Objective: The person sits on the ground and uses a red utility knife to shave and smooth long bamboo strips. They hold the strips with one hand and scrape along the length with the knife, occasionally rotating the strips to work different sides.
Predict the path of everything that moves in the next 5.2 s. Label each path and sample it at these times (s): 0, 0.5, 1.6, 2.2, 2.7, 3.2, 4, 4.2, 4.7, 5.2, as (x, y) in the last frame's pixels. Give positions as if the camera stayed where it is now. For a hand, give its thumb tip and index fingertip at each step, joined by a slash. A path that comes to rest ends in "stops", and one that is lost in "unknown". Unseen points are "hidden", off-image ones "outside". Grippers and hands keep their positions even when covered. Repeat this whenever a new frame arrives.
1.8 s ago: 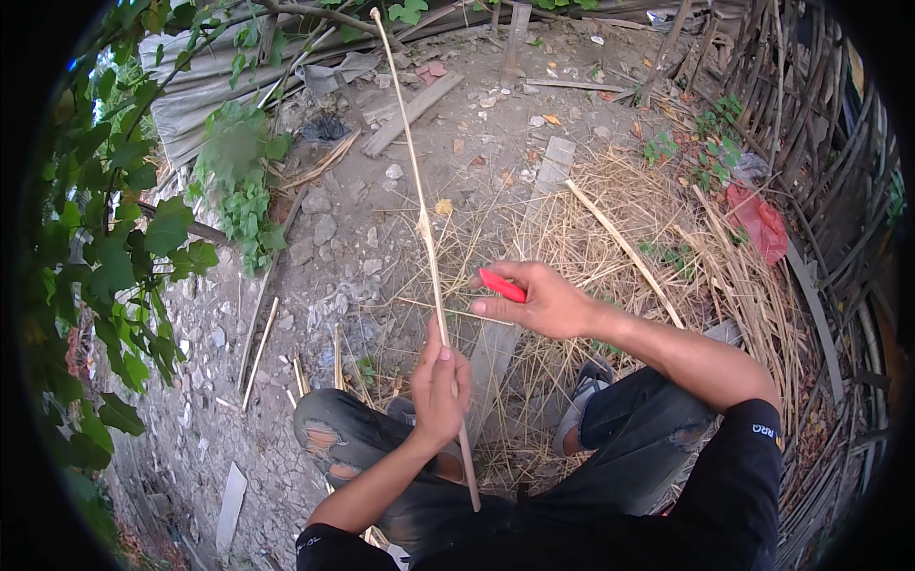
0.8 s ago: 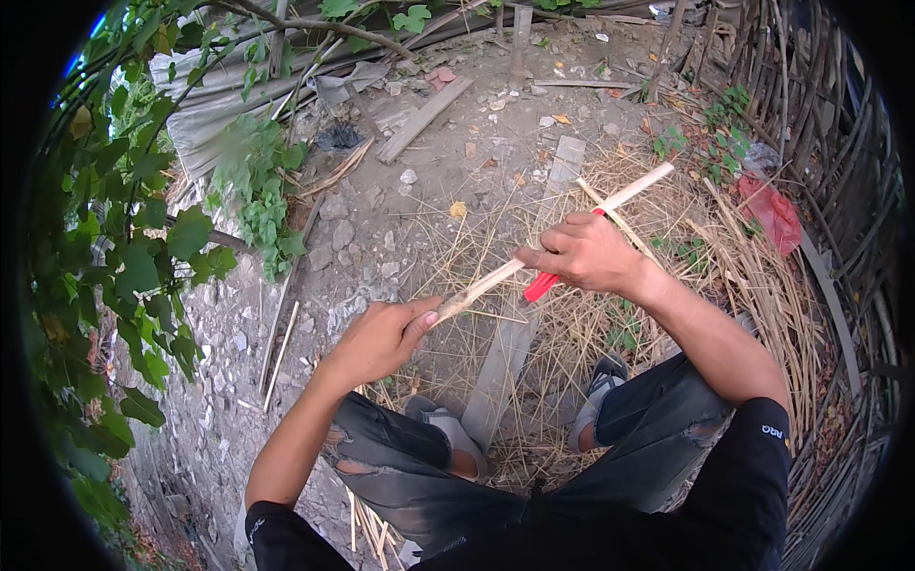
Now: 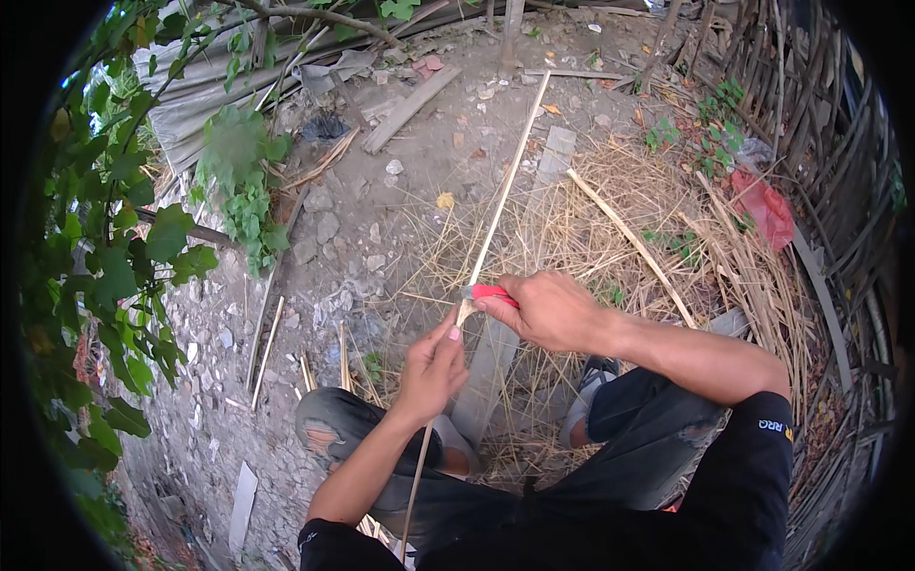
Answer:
red utility knife: (495, 295) hidden (492, 268) (646, 167) (490, 319) (500, 275) (533, 237) (481, 324) (592, 151) (529, 244)
narrow bamboo strip: (463, 314) (464, 384) (447, 333) (442, 410) (457, 347) (456, 346) (433, 357) (442, 347) (456, 405) (435, 364)
left hand: (455, 331)/(463, 304) (439, 404)/(454, 377) (438, 367)/(443, 334) (426, 436)/(446, 407) (454, 371)/(454, 340) (451, 377)/(453, 348) (441, 378)/(431, 341) (453, 364)/(439, 327) (457, 415)/(454, 378) (435, 377)/(441, 340)
right hand: (484, 301)/(512, 300) (634, 156)/(645, 188) (488, 264)/(518, 261) (641, 158)/(651, 183) (479, 329)/(503, 322) (489, 277)/(521, 274) (520, 242)/(546, 256) (475, 332)/(499, 327) (587, 155)/(603, 197) (512, 249)/(545, 266)

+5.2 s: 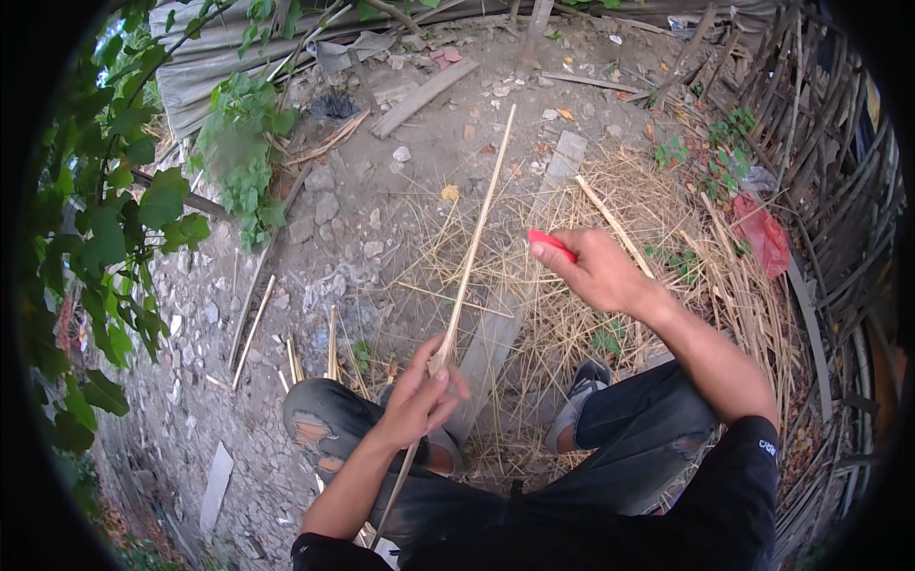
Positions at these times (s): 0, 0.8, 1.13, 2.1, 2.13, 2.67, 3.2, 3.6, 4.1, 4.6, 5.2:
red utility knife: (552, 246) (490, 337) (589, 191) (587, 205) (589, 204) (679, 170) (736, 161) (617, 441) (641, 466) (710, 388) (629, 426)
narrow bamboo strip: (442, 358) (453, 358) (448, 405) (489, 383) (490, 383) (531, 380) (520, 294) (368, 333) (273, 266) (456, 503) (516, 459)
left hand: (442, 372)/(449, 335) (457, 380)/(461, 343) (451, 420)/(461, 386) (491, 383)/(503, 356) (496, 377)/(508, 352) (462, 467)/(475, 448) (384, 496)/(396, 481) (372, 460)/(414, 433) (461, 524)/(390, 507) (449, 526)/(455, 479) (509, 473)/(506, 468)
right hand: (536, 248)/(562, 269) (479, 342)/(504, 337) (575, 187)/(598, 227) (559, 208)/(574, 226) (560, 208)/(574, 226) (659, 161)/(653, 181) (722, 145)/(702, 152) (563, 447)/(558, 423) (626, 471)/(622, 460) (692, 406)/(706, 388) (622, 430)/(630, 432)

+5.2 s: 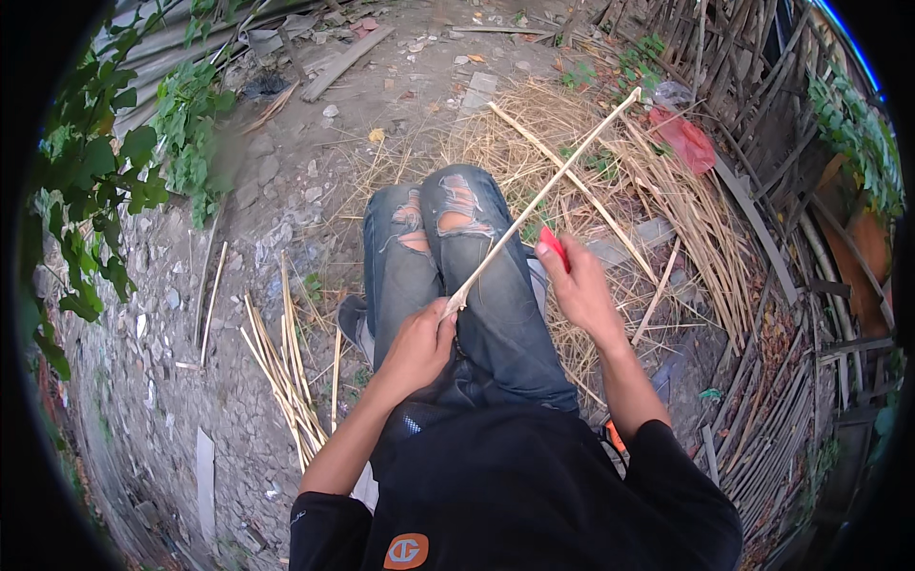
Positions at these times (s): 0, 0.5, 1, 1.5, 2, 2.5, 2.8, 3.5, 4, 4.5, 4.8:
red utility knife: (553, 246) (494, 286) (589, 221) (542, 261) (576, 228) (531, 251) (543, 246) (571, 235) (554, 235) (601, 192) (537, 237)
narrow bamboo strip: (456, 303) (471, 291) (386, 367) (422, 346) (427, 341) (419, 338) (334, 392) (348, 391) (356, 383) (355, 388) (365, 382)
left hand: (452, 318)/(450, 317) (468, 299)/(463, 298) (377, 383)/(374, 371) (417, 357)/(412, 356) (427, 349)/(420, 348) (413, 353)/(406, 348) (336, 400)/(331, 402) (345, 401)/(345, 395) (353, 393)/(352, 382) (350, 397)/(348, 387) (364, 394)/(359, 393)
right hand: (545, 245)/(559, 258) (490, 294)/(511, 298) (586, 221)/(587, 245) (538, 262)/(550, 278) (558, 233)/(569, 255) (532, 244)/(546, 259) (666, 204)/(659, 229) (557, 235)/(564, 252) (540, 238)/(550, 258) (601, 189)/(602, 215) (531, 231)/(540, 249)

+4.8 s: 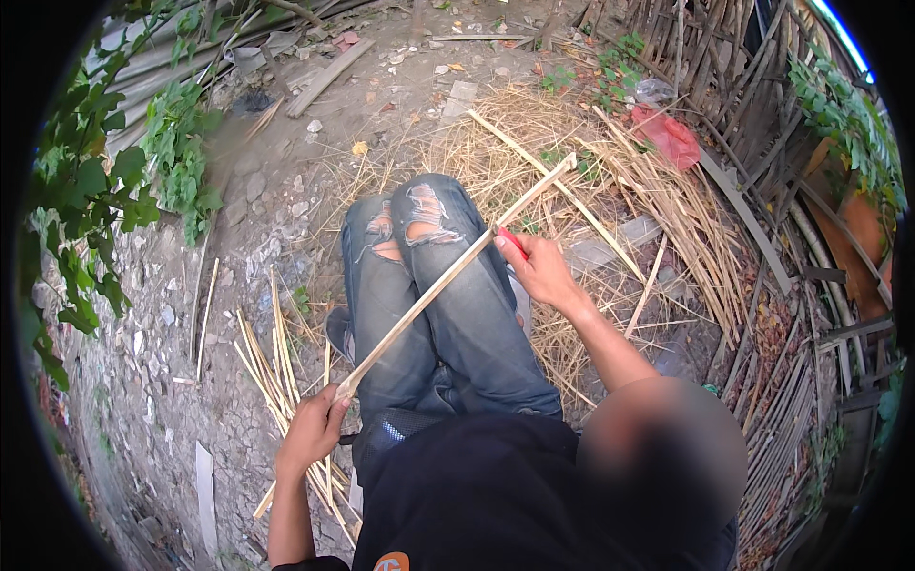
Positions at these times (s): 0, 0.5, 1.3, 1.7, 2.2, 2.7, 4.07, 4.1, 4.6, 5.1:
red utility knife: (512, 241) (535, 225) (479, 301) (472, 298) (517, 278) (476, 308) (483, 302) (505, 277) (547, 254) (491, 275)
narrow bamboo strip: (347, 390) (407, 346) (451, 297) (433, 313) (422, 340) (448, 306) (429, 332) (423, 341) (418, 355) (430, 319)
left hand: (347, 401)/(343, 400) (412, 355)/(406, 331) (434, 331)/(429, 315) (409, 355)/(405, 338) (404, 376)/(401, 356) (427, 342)/(423, 325) (401, 379)/(400, 356) (393, 389)/(392, 366) (402, 391)/(398, 370) (423, 355)/(411, 330)
right hand: (505, 235)/(517, 253) (506, 223)/(512, 235) (468, 307)/(495, 312) (477, 282)/(501, 294) (508, 277)/(528, 293) (466, 311)/(495, 319) (485, 292)/(509, 306) (505, 270)/(523, 291) (529, 250)/(542, 259) (456, 293)/(459, 280)

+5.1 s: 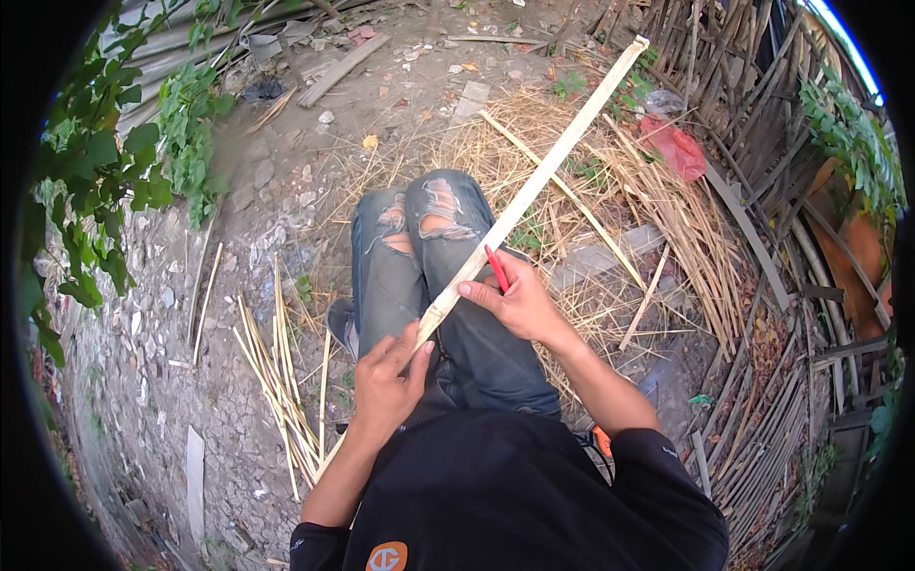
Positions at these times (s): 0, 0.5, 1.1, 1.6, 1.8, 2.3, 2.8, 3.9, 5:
red utility knife: (497, 271) (573, 254) (645, 304) (634, 263) (621, 265) (650, 228) (683, 149) (597, 102) (619, 121)
narrow bamboo strip: (436, 311) (297, 335) hidden hidden hidden hidden hidden hidden hidden
wide bamboo strip: (575, 198) (575, 198) (575, 198) (571, 187) (561, 184) (576, 165) (545, 99) (443, 85) (441, 114)
left hand: (426, 347)/(417, 322) (301, 378)/(288, 371) (315, 466)/(282, 459) (291, 415)/(260, 393) (293, 409)/(266, 385) (300, 401)/(279, 381) (241, 297)/(231, 286) (418, 212)/(407, 192) (270, 192)/(272, 201)
right hand: (463, 287)/(466, 275) (557, 257)/(559, 265) (633, 306)/(641, 307) (626, 269)/(633, 268) (620, 273)/(623, 271) (645, 231)/(651, 234) (668, 153)/(681, 151) (582, 110)/(596, 111) (603, 125)/(617, 127)

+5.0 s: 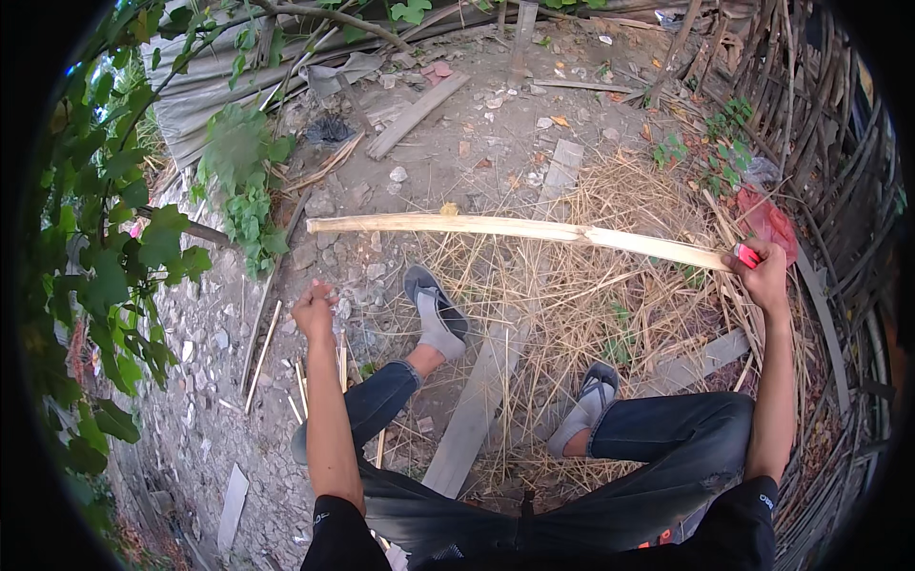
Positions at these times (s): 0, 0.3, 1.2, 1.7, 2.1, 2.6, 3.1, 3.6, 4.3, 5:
red utility knife: (746, 256) (747, 256) (748, 264) (749, 265) (757, 262) (750, 262) (749, 265) (761, 245) (642, 265) (716, 242)
wide bamboo strip: (543, 230) (540, 242) (543, 258) (542, 262) (555, 232) (536, 249) (533, 270) (603, 146) (470, 211) (425, 218)
left hand: (331, 282)/(335, 290) (365, 263)/(372, 273) (370, 263)/(372, 272) (366, 258)/(362, 269) (289, 272)/(294, 280) (465, 265)/(496, 269) (471, 282)/(478, 292) (323, 305)/(309, 302) (549, 242)/(537, 226) (413, 262)/(433, 277)
right hand: (728, 258)/(742, 262) (727, 259)/(739, 260) (731, 267)/(744, 268) (732, 268)/(744, 267) (742, 264)/(755, 268) (733, 265)/(744, 264) (727, 269)/(738, 271) (745, 248)/(757, 258) (623, 273)/(627, 281) (704, 244)/(720, 234)

